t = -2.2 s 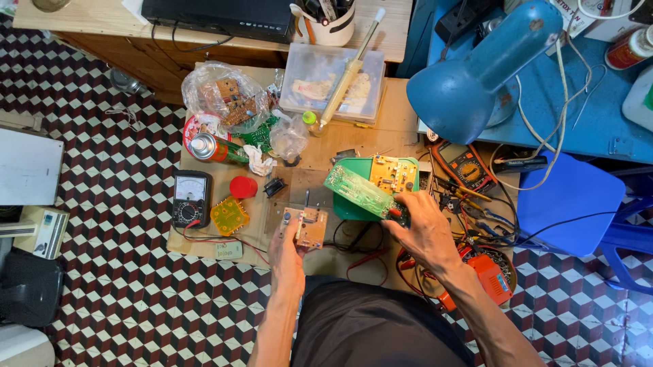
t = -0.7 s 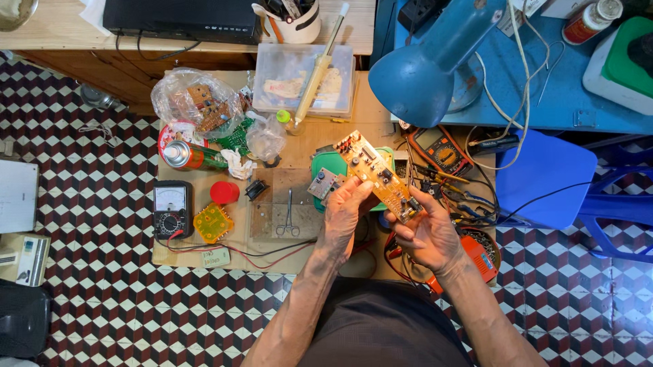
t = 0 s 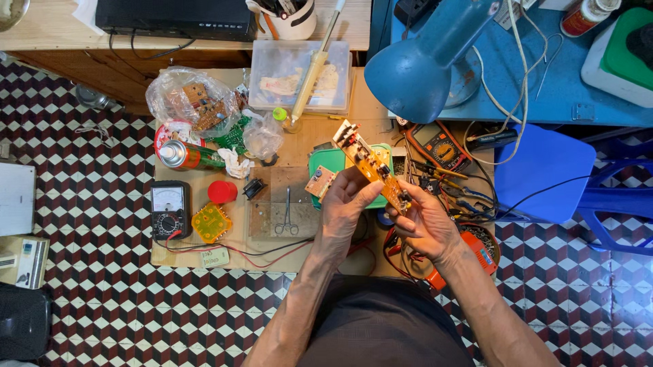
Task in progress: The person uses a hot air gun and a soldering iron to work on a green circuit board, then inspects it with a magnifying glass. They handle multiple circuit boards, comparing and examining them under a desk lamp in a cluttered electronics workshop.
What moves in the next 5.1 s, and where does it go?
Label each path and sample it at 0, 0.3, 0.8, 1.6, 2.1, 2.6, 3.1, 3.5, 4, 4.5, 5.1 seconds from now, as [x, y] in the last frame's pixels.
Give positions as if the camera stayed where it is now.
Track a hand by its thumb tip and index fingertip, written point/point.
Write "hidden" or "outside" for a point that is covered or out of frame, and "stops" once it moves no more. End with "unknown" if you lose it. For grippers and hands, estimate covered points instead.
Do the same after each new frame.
long orange circuit board with green underside: [372, 168] [375, 183] [363, 184] [374, 172] [337, 183] [372, 151] [369, 148] [353, 155] [343, 155] [344, 156] [339, 159]
black magnifying glass with clip stand: hidden hidden hidden outside outside outside [435, 144] [397, 131] [388, 131] [392, 130] [384, 134]
left hand: [376, 188]/[371, 167] [389, 204]/[380, 165] [391, 195]/[366, 159] [394, 184]/[368, 151] [414, 160]/[388, 128] [394, 162]/[365, 132] [384, 159]/[363, 128] [380, 160]/[363, 124] [381, 156]/[360, 121] [377, 158]/[356, 122] [376, 160]/[354, 125]
right hand: [407, 182]/[391, 187] [403, 175]/[386, 181] [400, 169]/[388, 169] [433, 155]/[417, 160] outside outside [439, 200]/[438, 184] [408, 193]/[410, 174] [401, 196]/[404, 177] [405, 195]/[408, 175] [397, 197]/[401, 178]

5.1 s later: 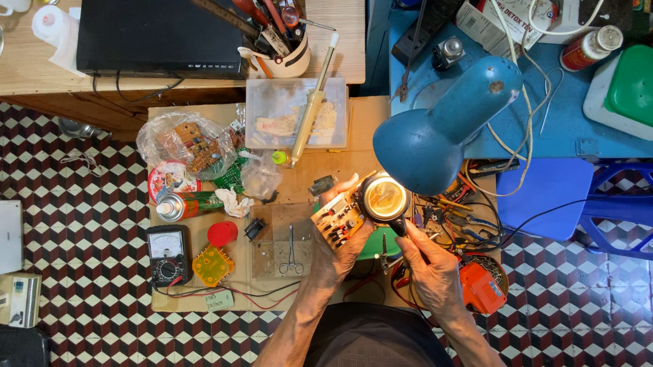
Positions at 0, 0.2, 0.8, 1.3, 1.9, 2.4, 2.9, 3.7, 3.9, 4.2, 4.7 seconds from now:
long orange circuit board with green underside: [340, 218] [340, 217] [340, 215] [341, 215] [340, 215] [340, 215] [323, 196] [336, 170] [340, 173] [341, 178] [341, 199]
black magnifying glass with clip stand: [386, 200] [385, 200] [385, 198] [385, 199] [385, 199] [385, 198] [382, 199] [370, 215] [374, 217] [379, 215] [394, 196]
left hand: [377, 218]/[352, 180] [378, 218]/[352, 180] [378, 217]/[354, 179] [378, 217]/[353, 180] [378, 217]/[351, 181] [378, 216]/[352, 180] [351, 202]/[326, 170] [357, 175]/[336, 155] [364, 179]/[340, 157] [362, 188]/[336, 160] [367, 205]/[346, 172]
right hand: [400, 244]/[403, 220] [401, 244]/[403, 221] [400, 241]/[402, 217] [401, 243]/[405, 219] [400, 245]/[404, 220] [400, 244]/[403, 220] [398, 244]/[396, 227] [390, 254]/[388, 268] [391, 254]/[388, 266] [400, 252]/[390, 249] [410, 235]/[398, 228]

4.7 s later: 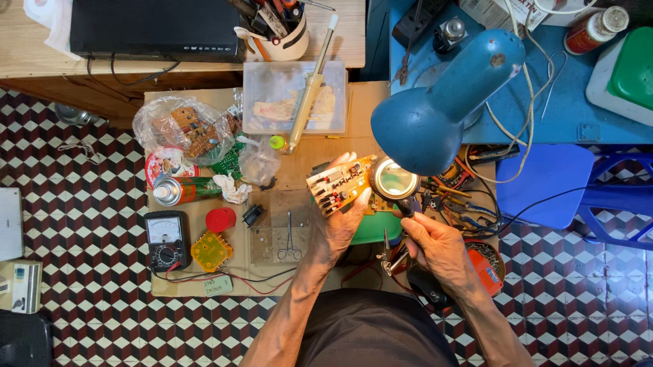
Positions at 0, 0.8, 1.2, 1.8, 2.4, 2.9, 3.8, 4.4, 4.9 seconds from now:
left hand: [367, 191]/[346, 158] [365, 197]/[348, 164] [369, 195]/[356, 162] [371, 196]/[358, 160] [372, 201]/[361, 164] stops
right hand: [410, 223]/[397, 216] [407, 228]/[395, 221] [416, 221]/[404, 217] [415, 222]/[402, 217] [418, 223]/[404, 215] [416, 222]/[407, 232] [419, 224]/[404, 221] stops

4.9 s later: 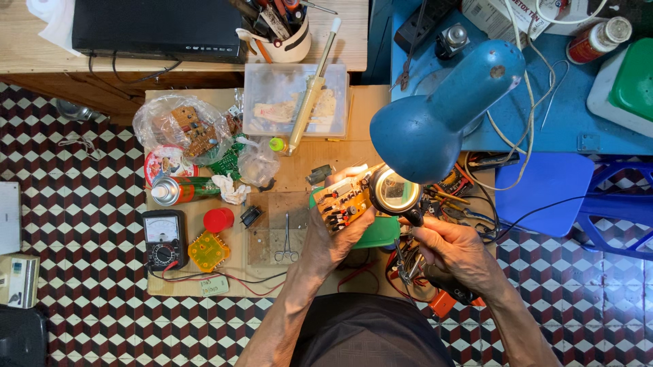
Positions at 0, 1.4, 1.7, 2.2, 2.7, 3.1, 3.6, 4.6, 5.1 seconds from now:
long orange circuit board with green underside: [344, 201] [344, 200] [343, 201] [343, 203] [342, 203] [222, 224] [283, 233] [272, 234] [272, 234]
small brown rectangular circuit board: hidden hidden hidden hidden hidden [336, 227] [336, 227] [334, 223] [332, 203]
black magnifying glass with clip stand: [396, 192] [395, 191] [395, 191] [395, 191] [395, 190] [413, 197] [425, 207] [429, 207] [416, 206]
left hand: [375, 211]/[361, 172] [375, 211]/[360, 171] [375, 211]/[359, 171] [374, 210]/[359, 169] [374, 210]/[359, 168] [250, 224]/[226, 198] [289, 234]/[287, 229] [350, 243]/[309, 204] [345, 230]/[312, 178]
right hand: [420, 233]/[405, 229] [420, 233]/[405, 228] [420, 232]/[405, 229] [418, 232]/[404, 230] [419, 231]/[405, 230] [431, 241]/[417, 229] [435, 252]/[425, 244] [431, 255]/[420, 244] [423, 252]/[409, 245]

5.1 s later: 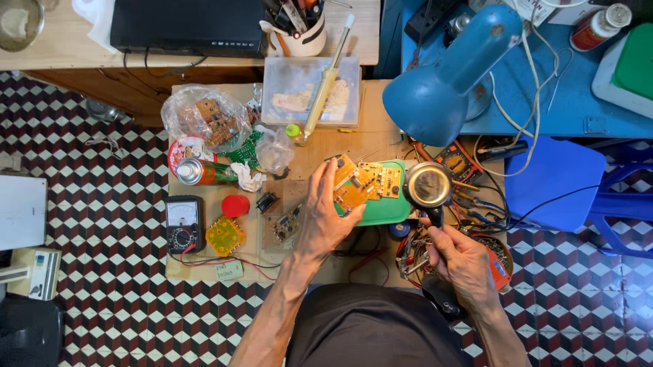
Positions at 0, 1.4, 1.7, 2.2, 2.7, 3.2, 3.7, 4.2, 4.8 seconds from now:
small brown rectangular circuit board: [349, 183] [377, 167] [377, 165] [377, 164] [379, 162] [379, 160] [365, 186] [389, 214] [395, 227]
black magnifying glass with clip stand: [428, 189] [404, 169] [401, 169] [399, 168] [398, 168] [399, 167] [414, 181] [430, 176] [436, 188]
left hand: [361, 208]/[330, 158] [392, 186]/[365, 131] [393, 184]/[365, 130] [391, 182]/[365, 126] [389, 182]/[365, 121] [390, 180]/[367, 118] [373, 208]/[347, 160] [397, 241]/[390, 183] [403, 257]/[400, 192]
right hand: [435, 231]/[422, 227] [420, 210]/[409, 206] [419, 207]/[408, 207] [417, 205]/[408, 208] [415, 204]/[406, 203] [415, 205]/[405, 200] [428, 219]/[420, 224] [431, 219]/[420, 224] [430, 227]/[421, 240]

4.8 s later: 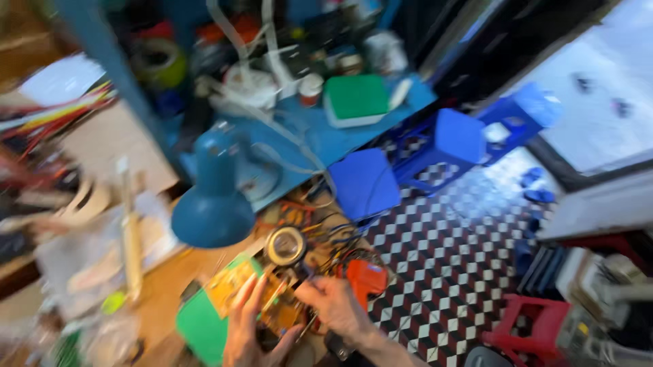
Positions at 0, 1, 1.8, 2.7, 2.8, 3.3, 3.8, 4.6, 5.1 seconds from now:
small brown rectangular circuit board: [279, 304] [245, 303] [238, 302] [204, 284] [204, 284] [205, 281] [203, 281] stops
black magnifying glass with clip stand: [287, 249] [254, 251] [242, 254] [247, 273] stops
left hand: [300, 324]/[258, 274] [274, 322]/[220, 279] [267, 316]/[214, 281] [240, 295]/[184, 265] [242, 293]/[184, 263] [242, 291]/[184, 262] [242, 290]/[182, 264] [240, 291]/[180, 260] [239, 293]/[176, 261]
right hand: [303, 283]/[304, 297] [271, 294]/[268, 299] [265, 288]/[272, 300] [271, 305]/[265, 304] [271, 306]/[266, 304] [275, 306]/[266, 289] stops

